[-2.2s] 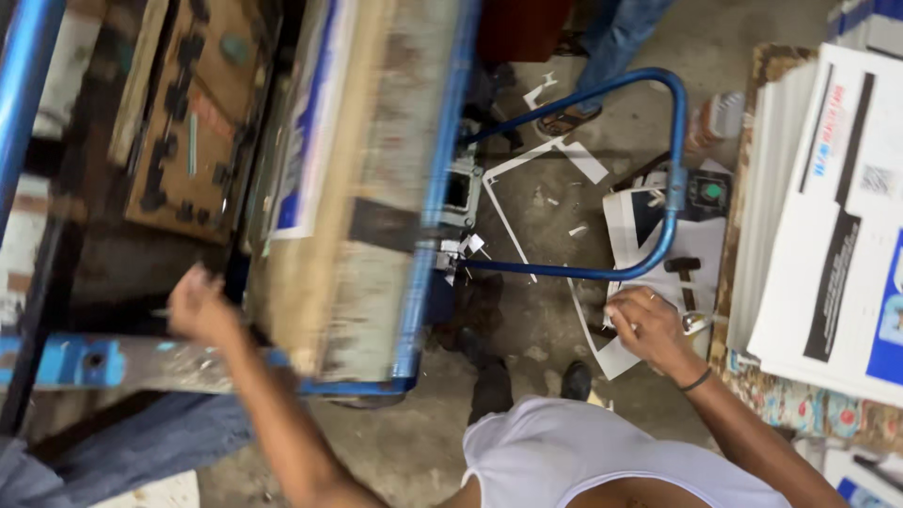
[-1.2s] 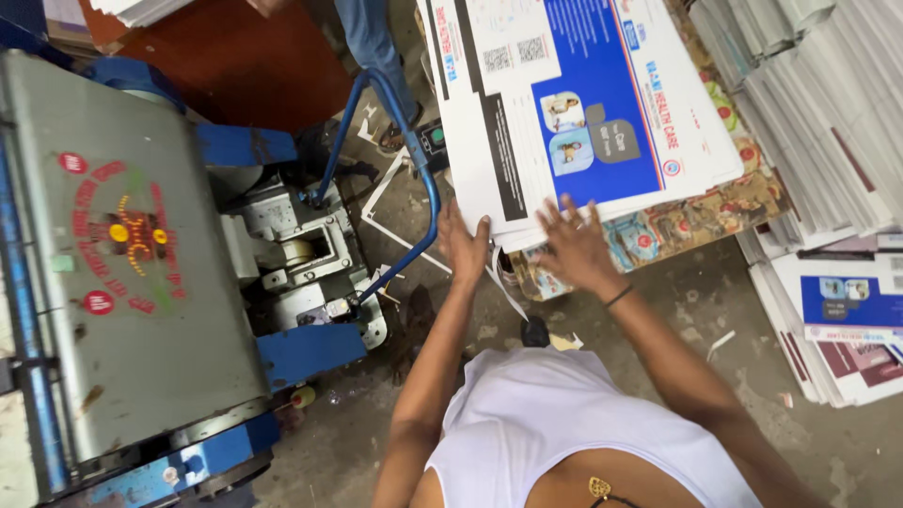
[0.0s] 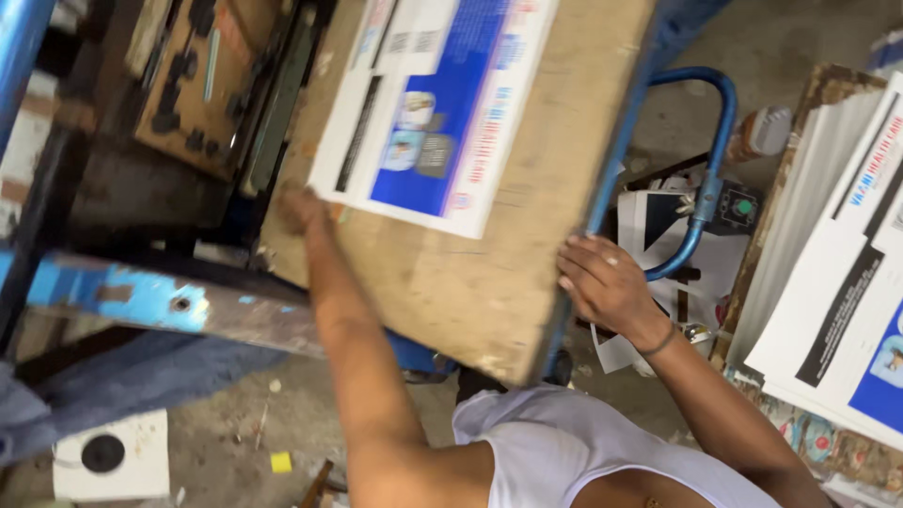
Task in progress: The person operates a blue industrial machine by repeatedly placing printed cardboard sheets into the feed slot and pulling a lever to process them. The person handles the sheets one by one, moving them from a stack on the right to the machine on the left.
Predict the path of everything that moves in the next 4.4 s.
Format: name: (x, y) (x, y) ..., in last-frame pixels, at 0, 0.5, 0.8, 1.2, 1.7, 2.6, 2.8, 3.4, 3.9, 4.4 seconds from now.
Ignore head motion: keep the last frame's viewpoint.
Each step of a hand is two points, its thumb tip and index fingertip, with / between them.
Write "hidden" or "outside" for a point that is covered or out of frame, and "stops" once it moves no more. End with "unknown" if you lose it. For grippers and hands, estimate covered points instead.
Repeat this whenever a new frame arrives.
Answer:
printed blue and white cardboard sheet: (430, 99) hidden hidden hidden (449, 196) hidden hidden hidden hidden hidden
printed blue and white cardboard sheet: (847, 282) (847, 282) (847, 282) (885, 257) (857, 221) (410, 96) hidden hidden hidden hidden
printed blue and white cardboard sheet: hidden hidden hidden hidden outside outside outside outside outside (666, 124)
left hand: (307, 188)/(296, 185) (238, 343)/(230, 323) (527, 277)/(534, 259) (773, 331)/(764, 285) (706, 274)/(729, 238) (283, 190)/(280, 183) (201, 284)/(181, 268) (646, 298)/(654, 287) (893, 371)/outside (483, 182)/(482, 159)
right hand: (563, 277)/(561, 261) (650, 395)/(632, 378) (780, 386)/(788, 357) (811, 392)/(872, 369) (821, 381)/(862, 354) (658, 288)/(660, 281) (801, 322)/(797, 313) outside (836, 411)/(887, 387) (701, 278)/(695, 233)

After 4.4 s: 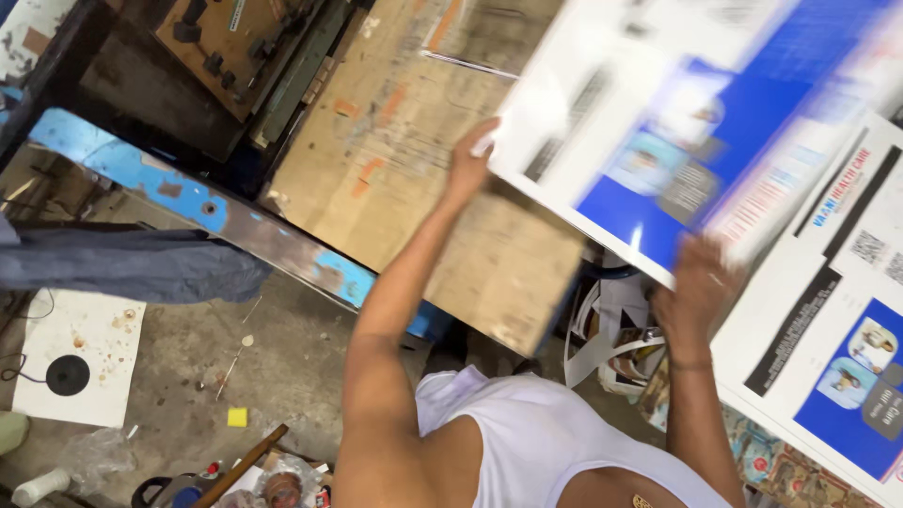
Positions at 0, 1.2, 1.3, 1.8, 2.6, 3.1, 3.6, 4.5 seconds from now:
printed blue and white cardboard sheet: (832, 325) (832, 325) (832, 325) outside (580, 83) (442, 53) hidden hidden
printed blue and white cardboard sheet: hidden hidden hidden hidden (844, 330) (844, 330) (844, 330) outside
left hand: (492, 142)/(497, 118) (329, 238)/(337, 198) (460, 223)/(465, 206) (765, 372)/(763, 330) (426, 130)/(429, 118) (317, 112)/(315, 109) (434, 230)/(436, 215) (888, 382)/outside
right hand: (683, 281)/(687, 235) (673, 421)/(663, 398) (726, 446)/(745, 419) (751, 423)/(793, 402) (604, 223)/(596, 184) (641, 252)/(645, 248) (626, 390)/(614, 372) (817, 424)/(864, 419)

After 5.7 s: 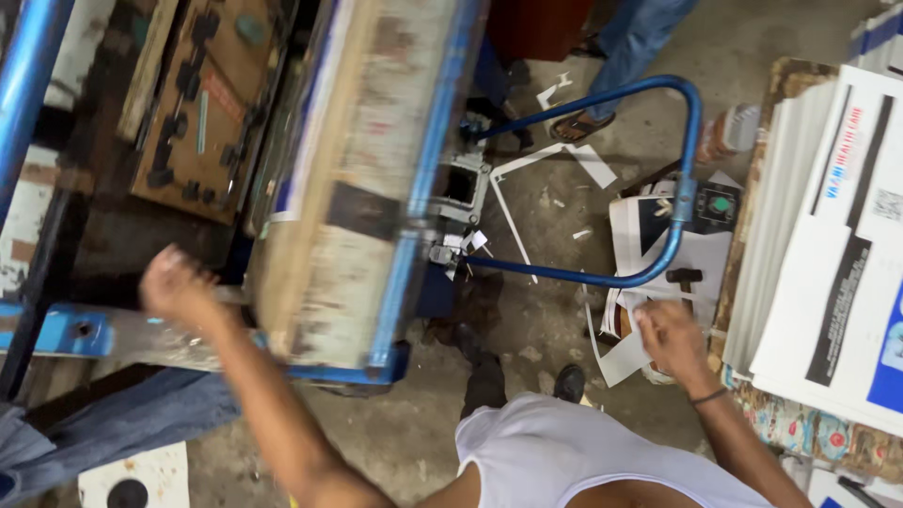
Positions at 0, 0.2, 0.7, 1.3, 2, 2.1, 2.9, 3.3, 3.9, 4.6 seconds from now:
printed blue and white cardboard sheet: (840, 254) (840, 254) (848, 254) (891, 244) (468, 123) (449, 127) hidden hidden (431, 212) hidden
printed blue and white cardboard sheet: hidden hidden hidden hidden (766, 293) (766, 293) outside outside outside (436, 127)
left hand: (168, 262)/(170, 255) (113, 375)/(108, 367) (683, 338)/(692, 309) (886, 394)/outside (342, 208)/(341, 195) (326, 203)/(323, 192) (409, 299)/(414, 300) (698, 307)/(682, 283) (811, 289)/(850, 256) (317, 203)/(310, 197)
right hand: (638, 315)/(637, 312) (608, 380)/(603, 370) outside (775, 393)/(826, 361) (523, 242)/(500, 216) (511, 258)/(491, 232) (755, 407)/(794, 371) (901, 399)/outside (857, 392)/outside (523, 249)/(510, 224)

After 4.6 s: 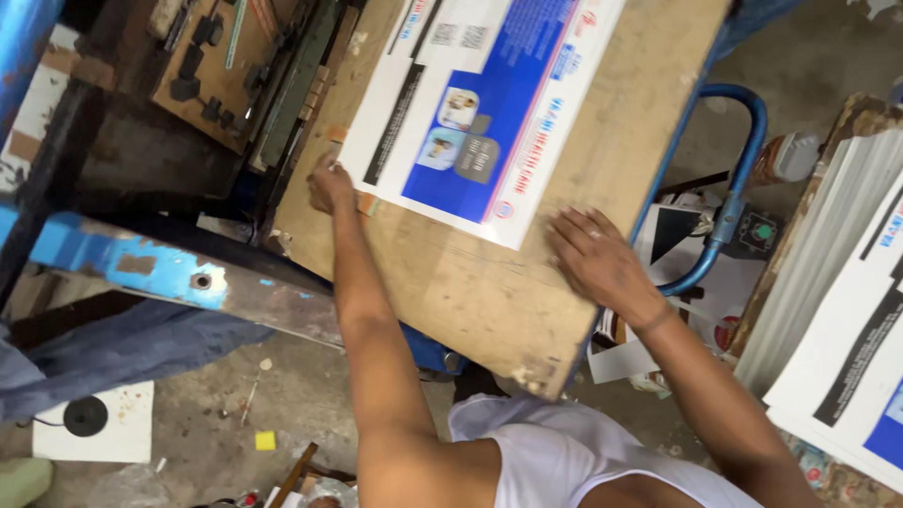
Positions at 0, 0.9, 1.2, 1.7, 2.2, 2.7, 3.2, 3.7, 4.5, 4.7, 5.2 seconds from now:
printed blue and white cardboard sheet: (480, 106) hidden hidden (475, 225) hidden hidden hidden hidden hidden hidden hidden
printed blue and white cardboard sheet: (854, 339) (854, 339) outside outside (663, 118) (673, 132) outside outside (597, 129) (521, 117) (405, 72)
left hand: (335, 166)/(328, 158) (494, 293)/(497, 275) (760, 363)/(744, 332) outside (430, 179)/(431, 166) (286, 310)/(274, 296) (566, 294)/(574, 278) (710, 332)/(708, 312) (441, 181)/(440, 162) (380, 182)/(377, 170) (264, 197)/(266, 188)

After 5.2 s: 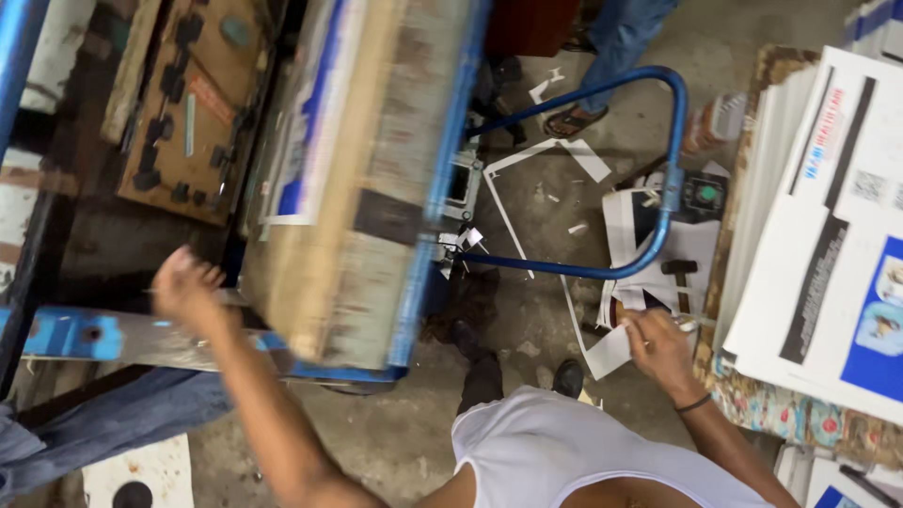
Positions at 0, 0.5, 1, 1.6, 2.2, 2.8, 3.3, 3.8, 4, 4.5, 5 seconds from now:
printed blue and white cardboard sheet: (832, 240) (832, 240) (869, 247) (813, 224) (410, 134) hidden hidden (491, 316) (491, 316) hidden hidden
printed blue and white cardboard sheet: hidden hidden hidden (857, 318) (857, 318) (857, 318) (850, 235) outside (813, 188) (454, 141) hidden
left hand: (185, 262)/(185, 253) (515, 299)/(525, 277) (778, 334)/(750, 288) (697, 271)/(720, 246) (299, 209)/(293, 201) (220, 330)/(212, 320) (723, 319)/(698, 284) (886, 367)/outside (653, 271)/(669, 235) (337, 218)/(331, 209) (178, 299)/(174, 291)
right hand: (622, 322)/(621, 313) (841, 371)/(856, 342) (780, 399)/(815, 363) (799, 359)/(833, 348) (492, 249)/(476, 225) (615, 378)/(597, 360) (887, 373)/outside (863, 397)/outside (807, 346)/(847, 321) (527, 248)/(508, 223) (626, 314)/(624, 308)

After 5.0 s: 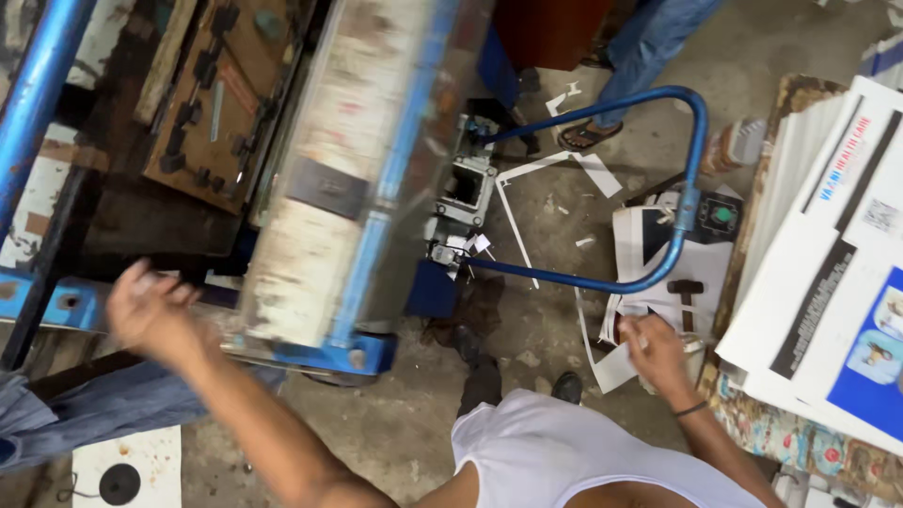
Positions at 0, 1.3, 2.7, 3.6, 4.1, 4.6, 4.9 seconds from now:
printed blue and white cardboard sheet: (832, 282) outside hidden hidden hidden hidden hidden
printed blue and white cardboard sheet: hidden outside outside (900, 330) (580, 135) (408, 101) hidden
left hand: (153, 281)/(149, 272) (814, 360)/(852, 320) (260, 325)/(251, 314) (765, 353)/(779, 305) (432, 197)/(431, 177) (298, 188)/(287, 184) (199, 280)/(197, 270)
right hand: (623, 327)/(622, 321) (828, 417)/(884, 402) (670, 413)/(652, 395) (763, 403)/(793, 372) (625, 276)/(617, 234) (552, 263)/(550, 245) (632, 329)/(631, 323)

